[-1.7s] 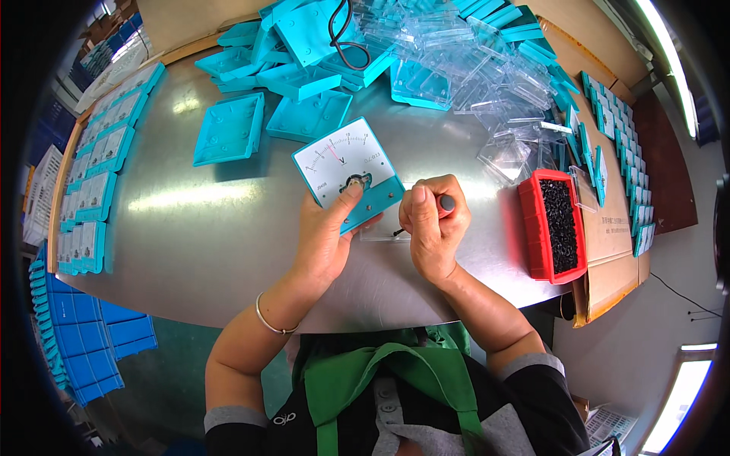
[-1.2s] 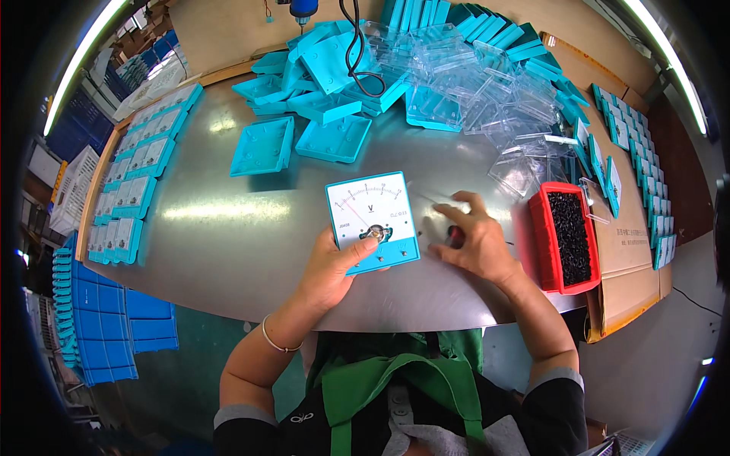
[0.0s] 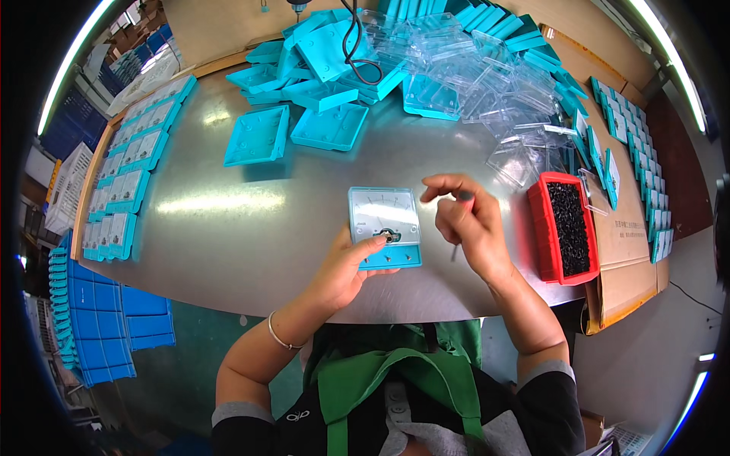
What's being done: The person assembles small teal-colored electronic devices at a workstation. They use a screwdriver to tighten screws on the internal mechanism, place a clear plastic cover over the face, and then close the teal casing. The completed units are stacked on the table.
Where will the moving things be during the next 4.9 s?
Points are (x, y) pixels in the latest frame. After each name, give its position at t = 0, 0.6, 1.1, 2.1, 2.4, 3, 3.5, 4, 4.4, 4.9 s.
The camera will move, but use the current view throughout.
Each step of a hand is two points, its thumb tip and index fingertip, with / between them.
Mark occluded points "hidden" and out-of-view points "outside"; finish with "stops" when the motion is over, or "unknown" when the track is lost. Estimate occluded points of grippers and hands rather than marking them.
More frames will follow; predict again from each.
red-handled screwdriver: (461, 219) (433, 208) (417, 205) (432, 285) (442, 230) (378, 169) (451, 212) (426, 250) (409, 232) (441, 230)
teal voltmeter panel with white dial: (384, 228) (388, 224) (387, 226) (400, 234) (376, 206) (314, 197) (342, 211) (349, 230) (361, 230) (371, 224)
clear plastic cover: (383, 215) (386, 211) (382, 214) (401, 220) (378, 193) (298, 191) (323, 202) (336, 225) (347, 218) (376, 209)
teal plastic back casing: (330, 125) (330, 125) (330, 125) (330, 125) (330, 125) (342, 141) (388, 184) (387, 219) (375, 221) (377, 235)
left hand: (383, 238)/(385, 217) (386, 235)/(389, 208) (386, 233)/(389, 209) (379, 241)/(398, 219) (362, 225)/(353, 185) (312, 196)/(297, 155) (333, 208)/(332, 165) (354, 233)/(345, 177) (379, 256)/(345, 175) (383, 275)/(384, 237)
right hand: (435, 209)/(429, 186) (432, 179)/(431, 167) (397, 195)/(392, 189) (411, 251)/(406, 250) (405, 229)/(410, 227) (365, 166)/(370, 157) (391, 216)/(406, 163) (408, 235)/(387, 194) (388, 263)/(384, 191) (404, 214)/(398, 208)

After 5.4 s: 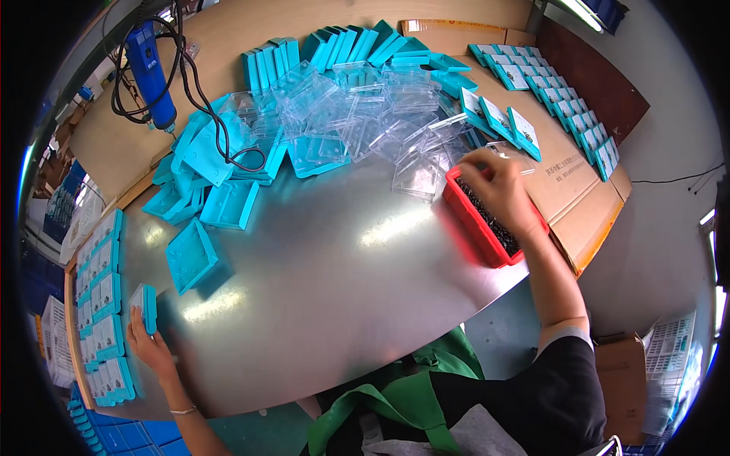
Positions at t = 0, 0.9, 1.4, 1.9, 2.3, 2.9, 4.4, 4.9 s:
red-handled screwdriver: (488, 176) (395, 274) (331, 279) (350, 275) (354, 264) hidden hidden (433, 237)
teal voltmeter panel with white dial: (525, 133) (336, 222) (313, 298) (339, 305) (332, 310) (271, 285) (281, 269) (279, 260)
left hand: (150, 330)/(136, 307) (280, 278)/(304, 255) (314, 309)/(319, 293) (342, 320)/(341, 304) (337, 325)/(336, 302) (277, 295)/(273, 279) (281, 280)/(279, 262) (278, 270)/(279, 254)
right hand: (462, 172)/(461, 166) (389, 259)/(366, 235) (338, 244)/(331, 247) (346, 236)/(339, 244) (332, 286)/(334, 266) (325, 191)/(315, 164) (506, 212)/(506, 207) (416, 247)/(410, 239)

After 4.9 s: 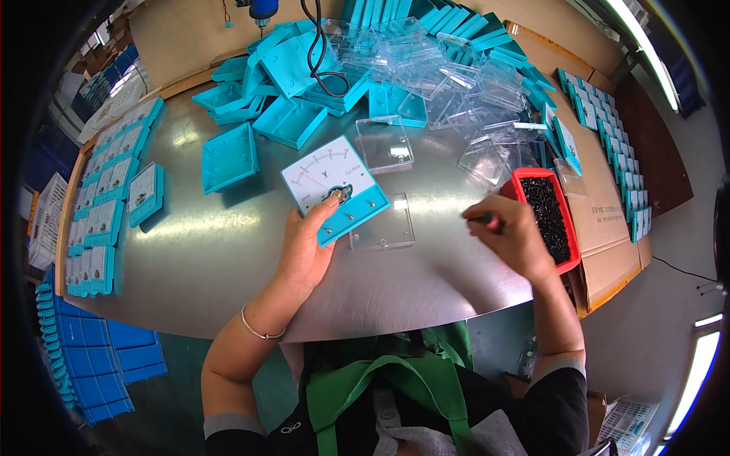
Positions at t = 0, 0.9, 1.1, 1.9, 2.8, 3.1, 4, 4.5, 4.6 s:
red-handled screwdriver: (493, 222) (410, 234) (408, 234) (407, 239) (418, 241) (410, 236) (416, 214) stops
small black screw: (464, 215) (389, 240) stops
left hand: (332, 199)/(335, 184) (349, 201)/(353, 188) (350, 202)/(353, 188) (347, 203)/(350, 190) (342, 202)/(346, 190) (343, 202)/(347, 188) (338, 201)/(341, 186) (343, 203)/(343, 188) (345, 202)/(346, 189)
right hand: (473, 226)/(471, 216) (398, 242)/(394, 237) (396, 243)/(391, 238) (397, 246)/(396, 241) (405, 248)/(399, 240) (399, 244)/(392, 239) (406, 190)/(400, 179) (401, 195)/(404, 193) (402, 193)/(407, 191)

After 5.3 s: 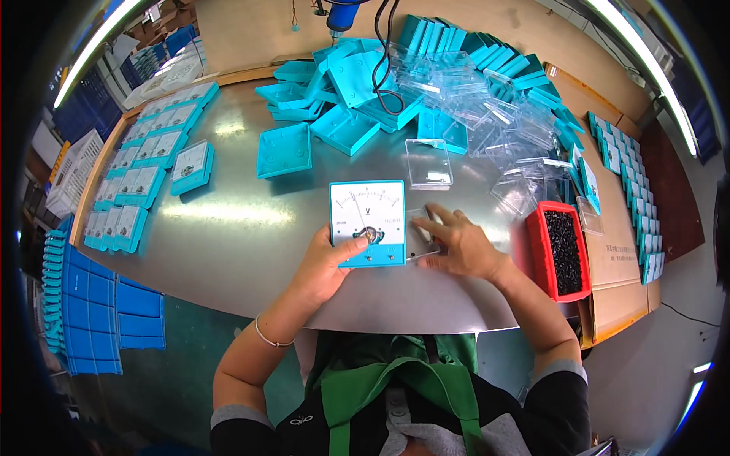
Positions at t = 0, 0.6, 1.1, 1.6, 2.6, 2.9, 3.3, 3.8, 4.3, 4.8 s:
red-handled screwdriver: (440, 244) (470, 235) (445, 238) (441, 246) (446, 283) (437, 290) (431, 316) (428, 328) (422, 328) (433, 297)
teal voltmeter panel with white dial: (367, 223) (380, 237) (389, 246) (395, 250) (398, 255) (392, 258) (401, 268) (409, 273) (404, 271) (391, 262)
clear plastic cover: (417, 235) (435, 218) (397, 227) (395, 236) (400, 244) (394, 246) (404, 257) (413, 261) (407, 259) (391, 249)
left hand: (366, 240)/(366, 219) (381, 248)/(379, 232) (380, 259)/(387, 243) (385, 263)/(391, 247) (388, 262)/(396, 248) (382, 263)/(391, 250) (386, 270)/(401, 257) (397, 275)/(411, 262) (390, 273)/(405, 263) (379, 270)/(392, 256)
right hand: (427, 254)/(422, 221) (443, 257)/(447, 210) (417, 264)/(416, 217) (415, 271)/(410, 228) (445, 235)/(422, 262) (436, 247)/(412, 271) (408, 282)/(404, 283) (412, 289)/(412, 287) (407, 288)/(406, 285) (420, 276)/(409, 279)

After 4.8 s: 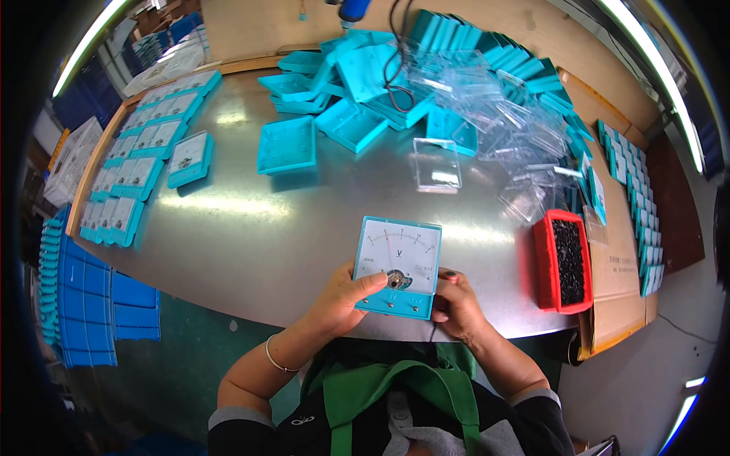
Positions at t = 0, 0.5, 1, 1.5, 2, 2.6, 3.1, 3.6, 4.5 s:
red-handled screwdriver: (439, 306) (331, 231) (429, 200) (428, 231) (429, 298) (428, 274) (404, 239) (422, 257) hidden
teal voltmeter panel with white dial: (398, 268) (293, 203) (295, 223) (339, 256) (365, 263) (386, 268) (362, 232) (188, 211) (207, 140)
teal voltmeter panel with white dial: (597, 195) (597, 195) (597, 195) (597, 195) (597, 195) (597, 195) (597, 195) (597, 195) (611, 190)
clear plastic cover: (399, 255) (280, 205) (270, 215) (320, 244) (352, 254) (377, 254) (357, 230) (183, 204) (205, 135)
teal plastic back casing: (352, 125) (352, 125) (368, 170) (405, 223) (397, 250) (399, 261) (373, 218) (202, 216) (216, 148)
left hand: (386, 278)/(399, 262) (307, 216)/(271, 177) (286, 217)/(287, 176) (330, 255)/(337, 199) (369, 268)/(356, 209) (395, 299)/(376, 219) (372, 268)/(362, 212) (201, 232)/(188, 203) (283, 187)/(272, 153)
right hand: (427, 283)/(415, 285) (319, 232)/(332, 225) (392, 186)/(406, 189) (409, 258)/(409, 206) (412, 259)/(396, 223) (404, 303)/(400, 234) (382, 251)/(386, 222) (404, 266)/(400, 248) (611, 206)/(614, 206)

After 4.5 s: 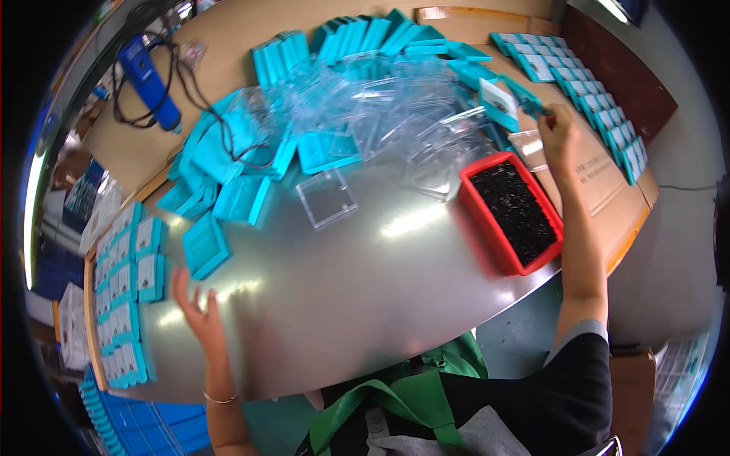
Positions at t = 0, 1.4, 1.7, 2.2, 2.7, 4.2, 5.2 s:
red-handled screwdriver: hidden (349, 272) (357, 204) (405, 263) hidden (365, 279) (344, 264)
teal voltmeter panel with white dial: (526, 99) (323, 310) (284, 288) (267, 288) (300, 280) (260, 284) (288, 274)
clear plastic cover: (326, 198) (326, 198) (326, 198) (353, 265) stops
small black screw: hidden hidden hidden hidden hidden (352, 284) (329, 296)
left hand: (213, 290)/(189, 269) (342, 316)/(339, 297) (305, 297)/(305, 279) (286, 295)/(285, 273) (317, 287)/(311, 266) (279, 282)/(281, 267) (294, 275)/(302, 260)
right hand: (537, 117)/(540, 114) (337, 233)/(341, 235) (341, 192)/(339, 191) (369, 247)/(372, 256) (518, 206)/(517, 201) (365, 281)/(359, 285) (326, 235)/(315, 229)

